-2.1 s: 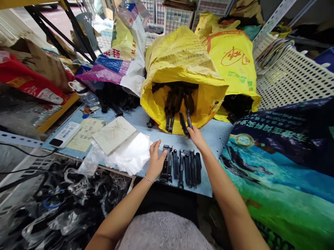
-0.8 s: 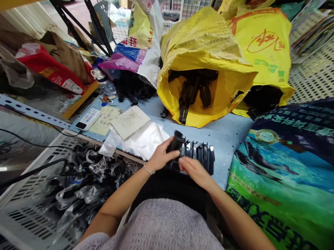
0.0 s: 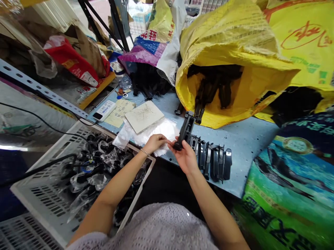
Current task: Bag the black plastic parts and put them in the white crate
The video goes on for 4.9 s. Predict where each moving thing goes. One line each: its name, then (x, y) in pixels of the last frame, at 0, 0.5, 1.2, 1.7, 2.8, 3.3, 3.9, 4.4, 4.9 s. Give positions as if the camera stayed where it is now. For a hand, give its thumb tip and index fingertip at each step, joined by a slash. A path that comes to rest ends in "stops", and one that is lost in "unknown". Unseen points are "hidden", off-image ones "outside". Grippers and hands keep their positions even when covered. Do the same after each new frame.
black plastic part: (184, 131) (167, 146) (119, 182) hidden hidden hidden hidden hidden hidden
pair of black plastic parts: (195, 147) (195, 147) (195, 147) (186, 155) (170, 148) (167, 140) hidden hidden hidden
pair of black plastic parts: (205, 158) (205, 158) (205, 158) (205, 158) (205, 158) (205, 158) (199, 148) (188, 144) (168, 134)
clear plastic bag: (166, 138) (164, 134) (120, 181) hidden hidden hidden hidden hidden hidden
left hand: (166, 140)/(166, 141) (156, 135)/(163, 125) (115, 184)/(122, 173) unknown
right hand: (183, 141)/(178, 140) (171, 157)/(170, 154) (194, 158)/(181, 154) (193, 146)/(181, 142) (177, 150)/(168, 156) (165, 156)/(171, 144) (191, 155)/(197, 145) (190, 155)/(194, 145) (173, 143)/(169, 142)

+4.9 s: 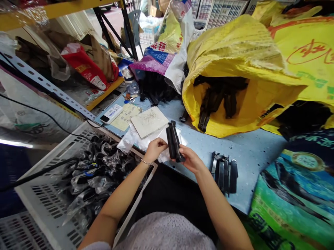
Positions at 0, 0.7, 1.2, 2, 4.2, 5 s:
pair of black plastic parts: (173, 141) (178, 138) (194, 142) (178, 140) (99, 170) hidden
pair of black plastic parts: (219, 172) (219, 172) (219, 172) (219, 172) (204, 165) (167, 138)
clear plastic bag: (167, 147) (166, 145) (172, 142) (169, 143) (100, 170) hidden
left hand: (167, 145)/(165, 145) (167, 150)/(163, 139) (171, 148)/(170, 147) (170, 137)/(165, 134) (115, 162)/(109, 165) (166, 151)/(166, 150)
right hand: (178, 150)/(173, 148) (181, 145)/(175, 143) (199, 150)/(196, 148) (182, 148)/(179, 146) (210, 175)/(208, 169) (172, 144)/(173, 143)

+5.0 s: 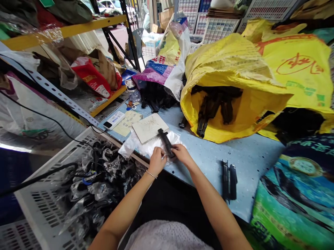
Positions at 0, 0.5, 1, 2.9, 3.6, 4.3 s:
pair of black plastic parts: (166, 142) (182, 142) (184, 141) hidden hidden hidden
pair of black plastic parts: (229, 181) (229, 181) (229, 181) (223, 181) (184, 139) (171, 150)
left hand: (166, 156)/(165, 155) (171, 152)/(170, 151) (173, 153)/(170, 150) (111, 165)/(103, 169) (169, 148)/(169, 149) (170, 170)/(182, 159)
right hand: (171, 149)/(172, 148) (183, 152)/(183, 151) (185, 150)/(184, 149) (230, 174)/(221, 168) (185, 151)/(181, 148) (177, 161)/(175, 157)

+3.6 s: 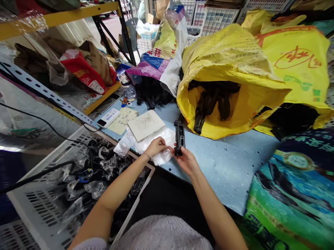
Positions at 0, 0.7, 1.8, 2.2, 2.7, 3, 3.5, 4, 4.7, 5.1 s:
pair of black plastic parts: (179, 137) (167, 148) hidden hidden hidden hidden hidden hidden hidden hidden
black plastic part: (199, 121) (199, 121) (199, 127) (183, 158) (195, 158) (211, 168) (236, 163) stops
black plastic part: hidden hidden hidden (210, 101) (210, 101) (216, 101) (205, 135) (198, 138) (217, 157) (217, 157)
black plastic part: hidden hidden hidden hidden hidden hidden (206, 103) (206, 103) (202, 114) (198, 144)
left hand: (166, 146)/(165, 146) (166, 169)/(178, 157) (121, 165)/(118, 170) (189, 157)/(188, 149) (194, 146)/(193, 149) (207, 157)/(205, 149) (197, 126)/(204, 132) (198, 131)/(196, 137) (194, 133)/(190, 128) (202, 138)/(200, 130)
right hand: (181, 149)/(177, 146) (173, 159)/(171, 155) (199, 128)/(197, 129) (193, 163)/(189, 158) (191, 174)/(191, 176) (209, 112)/(213, 112) (210, 144)/(198, 150) (196, 152)/(194, 154) (203, 123)/(199, 128) (205, 132)/(203, 140)

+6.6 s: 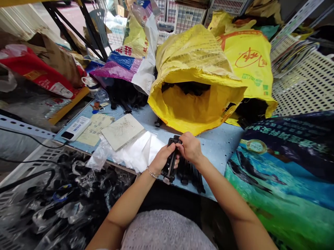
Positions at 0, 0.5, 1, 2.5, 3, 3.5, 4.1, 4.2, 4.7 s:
black plastic part: (184, 171) (184, 171) (187, 165) (190, 156) (174, 189) (162, 157) (165, 155) (164, 161) (150, 165)
black plastic part: (171, 160) (168, 154) (172, 158) (161, 167) stops
left hand: (174, 142)/(177, 149) (172, 145)/(170, 143) (173, 152)/(171, 143) (164, 152)/(183, 153) (172, 183)/(181, 170) (165, 150)/(162, 140) (170, 154)/(165, 144) (167, 153)/(163, 144) (166, 160)/(165, 151)
right hand: (177, 142)/(178, 140) (182, 175)/(182, 184) (181, 160)/(188, 155) (196, 149)/(196, 164) unknown

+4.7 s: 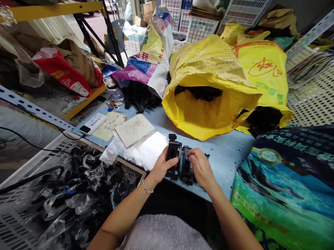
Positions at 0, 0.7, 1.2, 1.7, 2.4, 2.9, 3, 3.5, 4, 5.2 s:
black plastic part: (173, 157) (170, 176) (196, 156) (163, 149) (156, 161) (157, 161) (161, 159) (93, 192) (101, 181) hidden
black plastic part: (184, 165) (184, 165) (184, 165) (184, 165) (184, 165) (184, 165) (184, 165) (184, 165) (166, 158) (155, 165)
clear plastic bag: hidden hidden (156, 149) (151, 150) (153, 151) (153, 154) (156, 154) (96, 192) (102, 181) hidden
left hand: (179, 159)/(177, 151) (173, 189)/(174, 177) (158, 159)/(158, 161) (146, 154)/(150, 154) (147, 174)/(157, 162) (148, 177)/(159, 164) (150, 179)/(160, 167) (93, 196)/(94, 191) (105, 177)/(103, 181) (150, 166)/(159, 155)
right hand: (188, 158)/(185, 158) (172, 186)/(172, 177) (200, 169)/(192, 165) (161, 160)/(160, 155) (161, 168)/(166, 157) (166, 168)/(162, 161) (168, 165)/(160, 164) (181, 160)/(170, 157) (176, 147)/(168, 146) (167, 160)/(160, 162)

